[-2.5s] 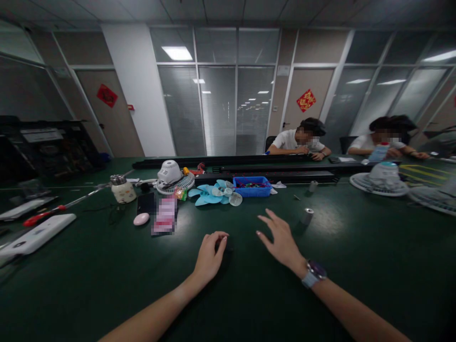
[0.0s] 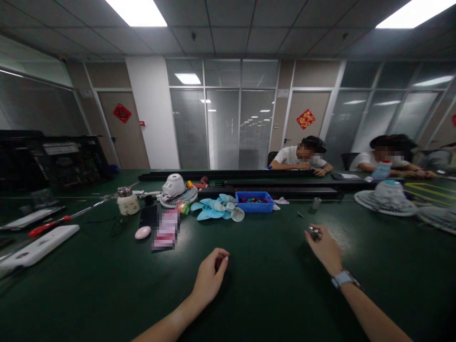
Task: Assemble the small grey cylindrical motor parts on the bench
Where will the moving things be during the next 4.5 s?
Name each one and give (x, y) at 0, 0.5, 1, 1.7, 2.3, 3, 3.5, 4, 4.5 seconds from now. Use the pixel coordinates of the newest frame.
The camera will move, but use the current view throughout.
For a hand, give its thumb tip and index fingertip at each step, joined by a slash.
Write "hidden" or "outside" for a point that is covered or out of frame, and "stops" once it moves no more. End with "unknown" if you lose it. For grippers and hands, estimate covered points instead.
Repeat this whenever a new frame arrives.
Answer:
small grey metal cylinder: (313, 234) (293, 236) (242, 276) (242, 273) (315, 237) stops
left hand: (227, 258)/(230, 257) (230, 259)/(231, 257) (240, 268)/(242, 268) (232, 268)/(233, 265) (227, 257)/(229, 255) stops
right hand: (308, 232)/(312, 227) (287, 237)/(290, 228) (237, 288)/(234, 257) (241, 281)/(239, 250) (307, 235)/(315, 222) (234, 292)/(229, 268) (245, 274)/(238, 268) (319, 229)/(317, 221) (319, 231)/(316, 224)

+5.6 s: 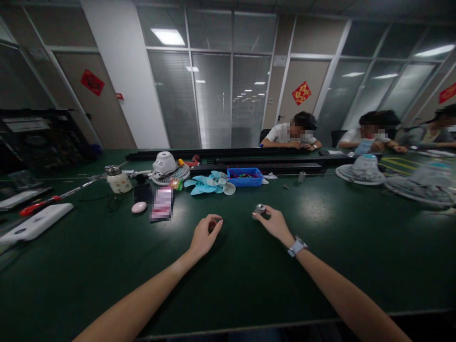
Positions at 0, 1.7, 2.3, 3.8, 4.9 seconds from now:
small grey metal cylinder: (260, 211) (299, 203) stops
right hand: (256, 214)/(258, 208) (293, 203)/(300, 203) (220, 257)/(215, 242) (291, 205)/(296, 196) (296, 202)/(296, 193)

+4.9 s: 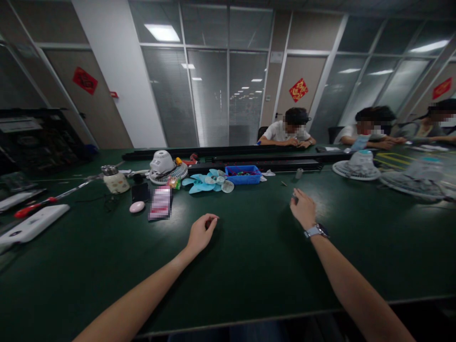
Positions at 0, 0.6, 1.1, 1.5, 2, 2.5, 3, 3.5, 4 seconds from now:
small grey metal cylinder: (295, 200) (295, 200) (295, 200) (295, 200) (295, 200) (295, 200) (295, 200) (296, 199) (269, 202)
right hand: (293, 198)/(294, 190) (292, 200)/(294, 190) (292, 199)/(296, 189) (292, 199)/(296, 189) (292, 199)/(296, 190) (292, 199)/(296, 190) (291, 201)/(295, 191) (289, 201)/(303, 189) (268, 209)/(271, 195)

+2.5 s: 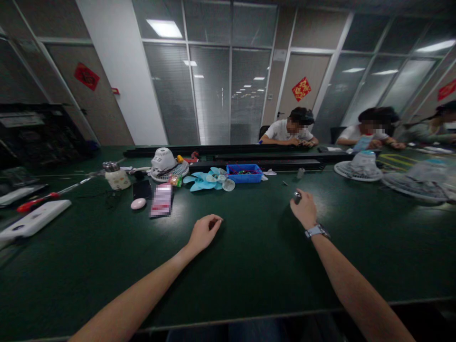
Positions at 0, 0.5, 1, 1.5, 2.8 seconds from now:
small grey metal cylinder: (297, 198) (297, 198) (297, 199) (270, 201) (227, 228)
right hand: (293, 199)/(297, 190) (292, 200)/(297, 191) (290, 201)/(304, 189) (269, 208)/(272, 194) (230, 242)/(228, 220)

